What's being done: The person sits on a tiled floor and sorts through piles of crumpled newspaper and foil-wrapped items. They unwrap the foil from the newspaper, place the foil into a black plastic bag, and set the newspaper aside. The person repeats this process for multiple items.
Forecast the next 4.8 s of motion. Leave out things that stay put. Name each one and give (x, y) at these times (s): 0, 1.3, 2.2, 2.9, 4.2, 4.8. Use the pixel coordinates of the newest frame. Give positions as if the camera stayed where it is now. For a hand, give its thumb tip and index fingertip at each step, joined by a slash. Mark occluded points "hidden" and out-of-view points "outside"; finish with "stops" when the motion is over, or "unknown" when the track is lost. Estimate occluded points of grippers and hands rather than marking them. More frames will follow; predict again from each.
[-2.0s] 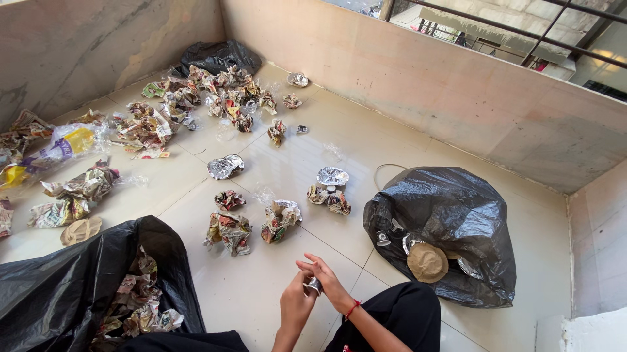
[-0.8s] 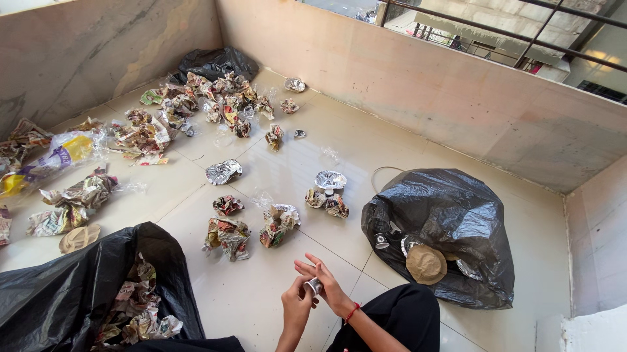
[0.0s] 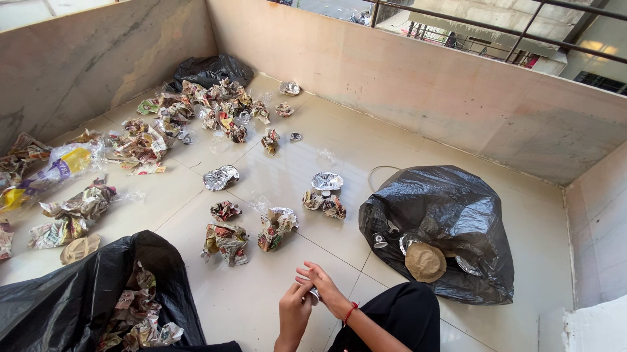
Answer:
small silver foil cup: (313, 294) (390, 248) hidden (392, 248) stops
newspaper piece with colourful print: (274, 230) hidden (273, 227) (299, 269) (296, 280) (283, 275)
left hand: (307, 294)/(313, 283) (393, 241)/(390, 241) (263, 240)/(259, 228) (294, 277)/(289, 252) (265, 264)/(277, 261) (248, 286)/(252, 272)
right hand: (313, 264)/(305, 262) (446, 248)/(433, 238) (386, 226)/(377, 222) (324, 253)/(320, 247) (320, 258)/(321, 250) (314, 262)/(322, 243)

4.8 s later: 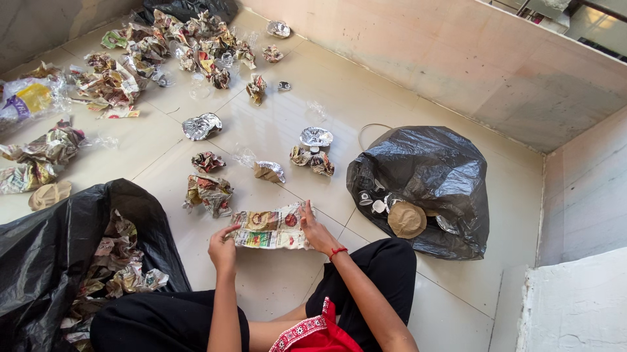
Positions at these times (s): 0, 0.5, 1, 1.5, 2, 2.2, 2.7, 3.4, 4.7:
newspaper piece with colourful print: (271, 229) (276, 233) (282, 235) (282, 233) (284, 232) (287, 233) (286, 235) (283, 216) (282, 236)
left hand: (234, 238)/(238, 225) (280, 247)/(270, 224) (287, 262)/(274, 226) (282, 249)/(259, 228) (282, 243)/(269, 218) (292, 250)/(271, 220) (288, 282)/(269, 231) (274, 248)/(265, 225) (277, 275)/(265, 229)
right hand: (303, 218)/(311, 199) (295, 229)/(300, 206) (276, 228)/(283, 207) (278, 226)/(278, 209) (275, 233)/(279, 208) (277, 228)/(277, 211) (308, 202)/(311, 188) (281, 243)/(284, 224) (284, 222)/(288, 205)

